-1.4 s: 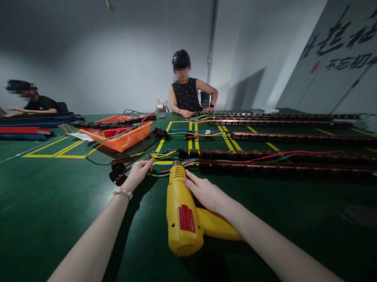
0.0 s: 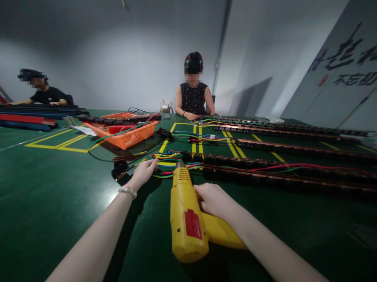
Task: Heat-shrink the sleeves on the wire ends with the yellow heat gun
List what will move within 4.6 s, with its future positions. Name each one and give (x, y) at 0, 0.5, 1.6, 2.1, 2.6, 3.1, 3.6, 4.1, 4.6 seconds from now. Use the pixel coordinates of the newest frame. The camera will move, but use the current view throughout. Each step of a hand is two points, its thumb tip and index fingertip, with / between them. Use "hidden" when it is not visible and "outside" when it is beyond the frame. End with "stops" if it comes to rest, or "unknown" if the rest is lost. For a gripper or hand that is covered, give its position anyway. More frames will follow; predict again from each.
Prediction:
yellow heat gun: (190, 217) (158, 219) (201, 214) (202, 214) (167, 218) (159, 219) (194, 216) (202, 216) (171, 220)
right hand: (197, 200)/(192, 196) (169, 202)/(170, 196) (207, 202)/(201, 199) (208, 200)/(202, 199) (182, 202)/(178, 200) (175, 204)/(174, 201) (205, 202)/(202, 200) (211, 200)/(205, 199) (185, 204)/(183, 204)

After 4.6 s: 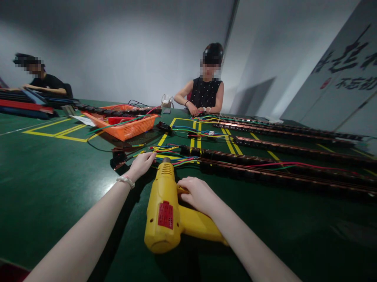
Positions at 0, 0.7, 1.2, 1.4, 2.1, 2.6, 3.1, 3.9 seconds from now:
yellow heat gun: (167, 208) (151, 209) (185, 206) (196, 208) (174, 208) (163, 212) (160, 210) (197, 208)
right hand: (181, 195)/(179, 194) (168, 195)/(167, 194) (198, 194)/(195, 194) (208, 195)/(205, 196) (189, 193)/(187, 193) (177, 194)/(177, 192) (177, 194)/(176, 192) (207, 195)/(204, 195)

